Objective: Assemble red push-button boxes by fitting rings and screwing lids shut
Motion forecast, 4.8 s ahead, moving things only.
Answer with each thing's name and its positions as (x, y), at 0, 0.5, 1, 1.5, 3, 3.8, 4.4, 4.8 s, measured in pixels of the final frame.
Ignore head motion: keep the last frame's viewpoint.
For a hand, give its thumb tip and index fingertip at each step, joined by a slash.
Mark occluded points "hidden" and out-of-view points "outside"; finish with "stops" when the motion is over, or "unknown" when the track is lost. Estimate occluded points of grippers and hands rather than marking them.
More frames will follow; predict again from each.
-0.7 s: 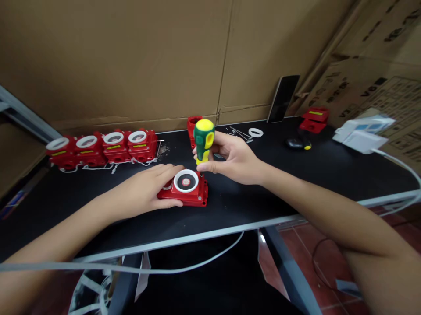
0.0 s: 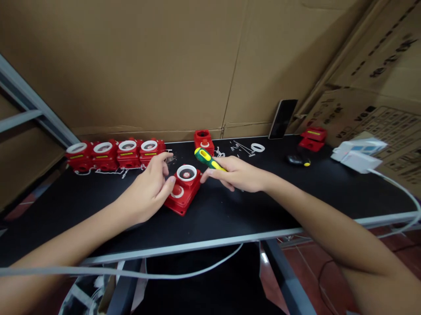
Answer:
green and yellow screwdriver: (210, 162) (237, 130) (232, 142) (229, 151) (217, 176) (232, 150) (229, 154) (228, 153)
red push-button box with white rings: (182, 188) (187, 184) (185, 196) (186, 196) (187, 200) (189, 204) stops
left hand: (174, 179)/(173, 158) (183, 192)/(188, 169) (185, 207)/(190, 183) (184, 206)/(190, 186) (185, 209)/(194, 189) (186, 214)/(195, 193) stops
right hand: (201, 173)/(205, 182) (225, 140)/(227, 141) unknown

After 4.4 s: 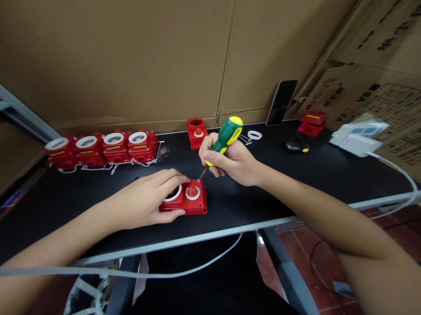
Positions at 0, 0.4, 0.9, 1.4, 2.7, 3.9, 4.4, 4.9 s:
green and yellow screwdriver: (222, 143) (221, 141) (200, 147) (204, 147) (203, 147) (207, 149) (201, 150) (205, 149)
right hand: (199, 156)/(207, 159) (194, 156)/(206, 157) (194, 174)/(190, 155) (194, 178)/(193, 160) (196, 176)/(192, 160) (198, 180)/(191, 159) (199, 176)/(190, 156) (202, 173)/(190, 158)

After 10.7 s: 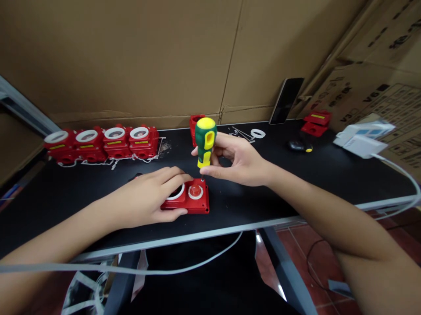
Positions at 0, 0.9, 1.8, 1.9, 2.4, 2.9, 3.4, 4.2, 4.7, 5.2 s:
right hand: (197, 179)/(200, 162) (202, 176)/(204, 160) (206, 179)/(203, 165) (203, 179)/(201, 163) (199, 181)/(205, 159) (211, 169)/(196, 162) (202, 179)/(203, 160) (207, 173)/(199, 165) (201, 185)/(208, 159) (209, 173)/(196, 161)

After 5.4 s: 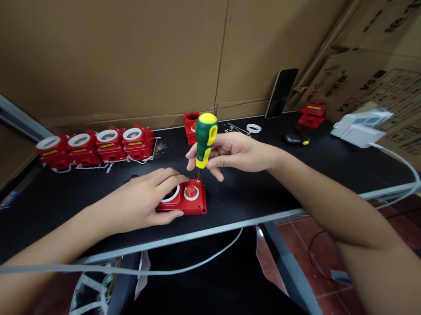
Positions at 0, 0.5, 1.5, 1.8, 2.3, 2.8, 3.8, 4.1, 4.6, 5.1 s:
green and yellow screwdriver: (205, 144) (201, 146) (204, 147) (203, 149) (198, 148) (202, 144) (198, 145) (196, 143) (197, 137) (242, 93)
right hand: (204, 169)/(187, 161) (195, 182)/(197, 161) (204, 171)/(189, 167) (201, 177)/(199, 167) (194, 185)/(194, 156) (197, 172)/(190, 162) (193, 177)/(202, 166) (188, 175)/(203, 164) (191, 169)/(203, 159) (228, 104)/(232, 111)

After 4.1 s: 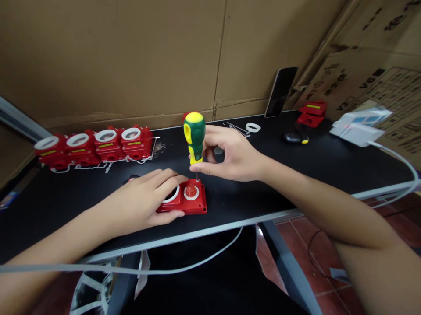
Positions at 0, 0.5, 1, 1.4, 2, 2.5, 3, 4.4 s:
green and yellow screwdriver: (195, 143) (196, 136) (241, 92) (232, 116) (226, 118) (207, 136) (203, 160) (205, 134)
red push-button box with white rings: (182, 197) (184, 198) (180, 197) (180, 196) (179, 193) (173, 179) stops
small silver screw: (197, 180) (196, 180) (196, 180) (196, 180) (196, 180) (180, 163) stops
left hand: (181, 208)/(187, 183) (184, 210)/(186, 187) (178, 207)/(183, 185) (177, 208)/(183, 184) (178, 203)/(181, 182) (175, 188)/(172, 169) stops
right hand: (186, 175)/(202, 164) (190, 169)/(201, 159) (227, 103)/(231, 111) (229, 123)/(232, 121) (226, 128)/(226, 122) (196, 149)/(202, 149) (189, 176)/(194, 170) (191, 149)/(196, 154)

